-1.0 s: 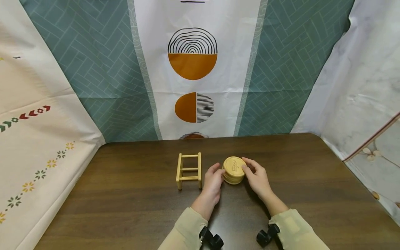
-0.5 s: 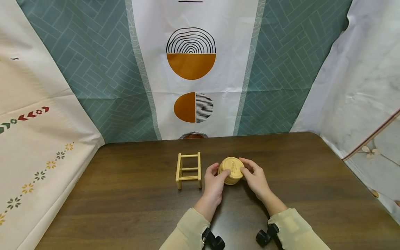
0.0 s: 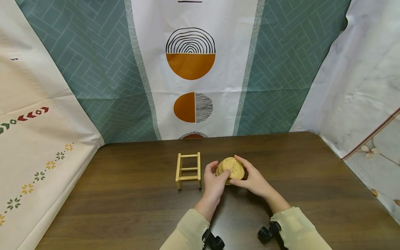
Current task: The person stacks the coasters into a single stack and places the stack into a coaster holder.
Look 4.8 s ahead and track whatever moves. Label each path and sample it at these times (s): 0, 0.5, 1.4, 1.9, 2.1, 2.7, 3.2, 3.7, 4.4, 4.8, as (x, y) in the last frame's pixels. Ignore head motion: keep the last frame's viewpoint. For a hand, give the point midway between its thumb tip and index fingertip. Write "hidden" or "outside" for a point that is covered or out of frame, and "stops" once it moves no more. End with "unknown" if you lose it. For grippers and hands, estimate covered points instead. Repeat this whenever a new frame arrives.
stack of round wooden coasters: (230, 171) (230, 171) (233, 173) (234, 174) (235, 174) (234, 174) (233, 171) (227, 168) (217, 163) (209, 161)
left hand: (222, 166) (228, 167) (228, 171) (230, 174) (231, 175) (231, 174) (230, 172) (225, 169) (216, 164) (207, 163)
right hand: (231, 168) (232, 170) (234, 173) (233, 174) (234, 174) (231, 174) (230, 171) (225, 168) (215, 163) (207, 162)

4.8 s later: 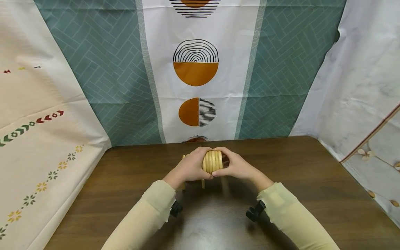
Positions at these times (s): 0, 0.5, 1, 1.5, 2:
stack of round wooden coasters: (212, 162) (204, 161) (197, 161) (193, 164) hidden
left hand: (211, 163) (203, 162) (195, 163) (191, 165) unknown
right hand: (210, 162) (203, 160) (195, 161) (191, 164) unknown

